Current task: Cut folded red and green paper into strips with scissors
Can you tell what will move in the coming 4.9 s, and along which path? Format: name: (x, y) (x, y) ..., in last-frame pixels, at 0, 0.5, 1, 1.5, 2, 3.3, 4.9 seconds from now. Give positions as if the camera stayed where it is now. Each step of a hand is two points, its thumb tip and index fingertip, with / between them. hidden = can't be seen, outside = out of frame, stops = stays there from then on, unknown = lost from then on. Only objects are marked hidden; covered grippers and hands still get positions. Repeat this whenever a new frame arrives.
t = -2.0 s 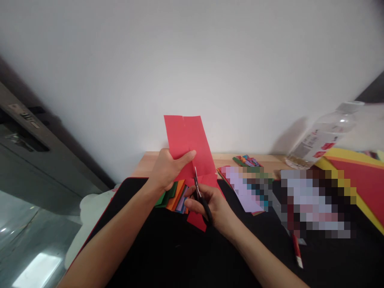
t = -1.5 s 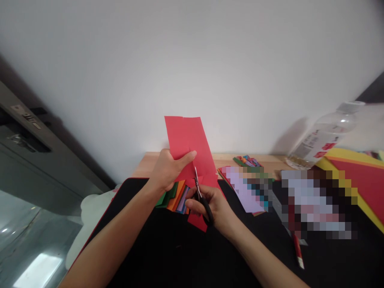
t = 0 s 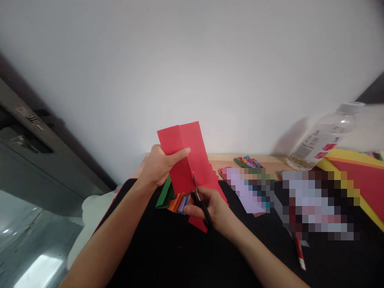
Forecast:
creased red paper: (185, 156) (186, 157) (186, 157) (186, 157) (186, 157) (179, 150) (183, 155)
left hand: (192, 150)/(187, 146) (191, 149)/(187, 148) (191, 150)/(186, 148) (191, 149)/(186, 147) (192, 149)/(186, 148) (184, 146)/(180, 143) (187, 151)/(182, 148)
right hand: (182, 213)/(189, 204) (182, 210)/(183, 201) (182, 210)/(185, 204) (182, 209)/(185, 204) (181, 208)/(185, 205) (181, 213)/(186, 206) (181, 209)/(183, 209)

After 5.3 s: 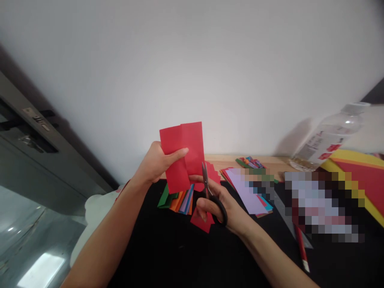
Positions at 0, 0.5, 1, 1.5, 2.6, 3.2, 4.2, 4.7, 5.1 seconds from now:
black-handled scissors: (210, 196) (207, 199) (214, 192) (210, 195) (206, 199) (205, 200) (204, 199) (203, 201) (224, 195)
creased red paper: (183, 156) (184, 158) (183, 160) (186, 161) (193, 163) (192, 164) (193, 163) (185, 159) (179, 157)
left hand: (188, 149)/(184, 146) (189, 149)/(186, 148) (189, 149)/(188, 148) (191, 152)/(190, 151) (199, 156)/(195, 155) (198, 157)/(191, 159) (197, 157)/(192, 158) unknown
right hand: (196, 199)/(190, 182) (191, 209)/(188, 186) (202, 190)/(196, 180) (195, 197)/(190, 187) (192, 209)/(196, 212) (192, 208)/(187, 208) (190, 208)/(202, 218) (188, 212)/(189, 208) (220, 204)/(201, 192)

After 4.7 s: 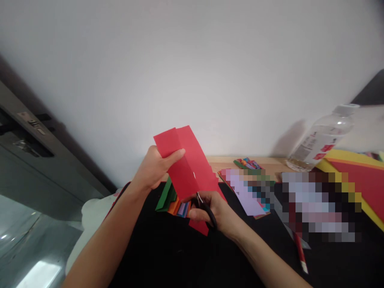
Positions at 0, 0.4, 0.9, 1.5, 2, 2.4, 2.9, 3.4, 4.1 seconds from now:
black-handled scissors: (201, 203) (222, 197) (200, 208) (206, 202) stops
creased red paper: (182, 162) (176, 160) (183, 168) (189, 173) (190, 172) (190, 172) (189, 170) (189, 174) (190, 175)
right hand: (186, 215)/(187, 210) (217, 206)/(199, 194) (194, 227)/(183, 201) (198, 211)/(190, 206) (198, 209)/(193, 210) (196, 208)/(194, 211) (192, 207)/(195, 211) (195, 209)/(190, 210) (196, 208)/(191, 209)

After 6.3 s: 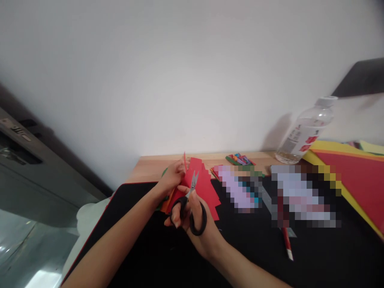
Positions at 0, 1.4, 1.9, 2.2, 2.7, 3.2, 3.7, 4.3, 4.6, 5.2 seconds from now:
black-handled scissors: (190, 202) (207, 189) (191, 199) (193, 198) (201, 193) (200, 189) (216, 182) (205, 184) (208, 184) (196, 192)
creased red paper: (193, 178) (185, 199) (180, 211) (180, 211) (188, 206) (192, 205) (193, 208) stops
folded green paper sheet: (165, 173) (165, 173) (165, 173) (161, 188) (159, 188) (162, 176) (185, 162) (175, 168) (172, 169) (151, 151)
green paper strip: hidden hidden hidden hidden hidden hidden hidden hidden (196, 174) (165, 202)
left hand: (194, 171)/(194, 166) (197, 175)/(201, 173) (172, 169)/(164, 152) (171, 178)/(166, 162) (172, 177)/(168, 168) (168, 164)/(163, 166) (189, 177)/(199, 176) (187, 169)/(188, 165) (179, 164)/(180, 164) (157, 145)/(159, 146)
right hand: (193, 189)/(177, 187) (195, 185)/(198, 181) (175, 198)/(179, 185) (179, 190)/(182, 186) (189, 183)/(189, 184) (191, 178)/(188, 184) (206, 170)/(207, 171) (192, 178)/(193, 172) (193, 179)/(193, 175) (180, 191)/(183, 182)

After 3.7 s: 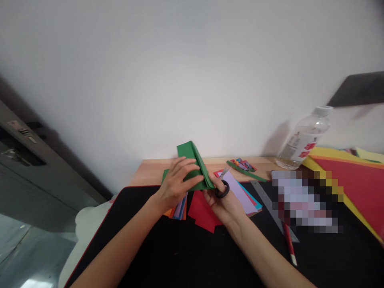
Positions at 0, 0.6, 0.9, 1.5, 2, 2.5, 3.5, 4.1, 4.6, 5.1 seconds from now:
black-handled scissors: (220, 186) (209, 187) (212, 187) (200, 196) (213, 188) (216, 183) (192, 203) (197, 199) stops
folded green paper sheet: (194, 165) (185, 171) (182, 171) (163, 154) (197, 166) (195, 164) (183, 147) (193, 152) (188, 154) (188, 153)
green paper strip: hidden hidden (202, 177) (171, 205) stops
left hand: (194, 180)/(203, 179) (192, 172)/(192, 169) (183, 168)/(184, 167) (162, 148)/(163, 149) (193, 167)/(191, 168) (194, 172)/(193, 168) (175, 148)/(172, 148) (190, 157)/(185, 158) stops
right hand: (209, 173)/(210, 174) (197, 181)/(197, 175) (197, 182)/(197, 179) (185, 194)/(187, 185) (197, 182)/(204, 174) (202, 178)/(208, 176) (179, 217)/(181, 204) (182, 211)/(182, 200) (180, 208)/(182, 200) (180, 212)/(182, 200)

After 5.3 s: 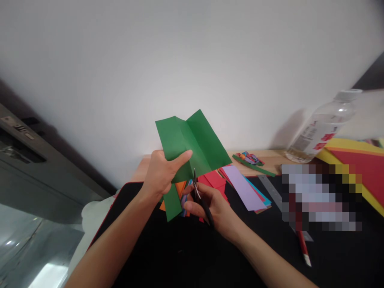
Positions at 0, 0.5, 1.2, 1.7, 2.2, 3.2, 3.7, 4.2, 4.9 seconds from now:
folded green paper sheet: (191, 147) (190, 147) (190, 148) (192, 149) (193, 148) (192, 149) (198, 154) stops
left hand: (194, 152)/(188, 154) (194, 152)/(188, 154) (193, 152)/(188, 152) (195, 154)/(190, 155) (195, 154)/(190, 155) (193, 151)/(188, 156) (197, 154)/(192, 163) stops
right hand: (182, 211)/(185, 197) (182, 204)/(186, 198) (182, 207)/(186, 201) (179, 211)/(185, 198) (178, 208)/(185, 200) (181, 202)/(185, 202) (182, 204)/(184, 196) (182, 201)/(185, 198) (183, 197)/(188, 201)

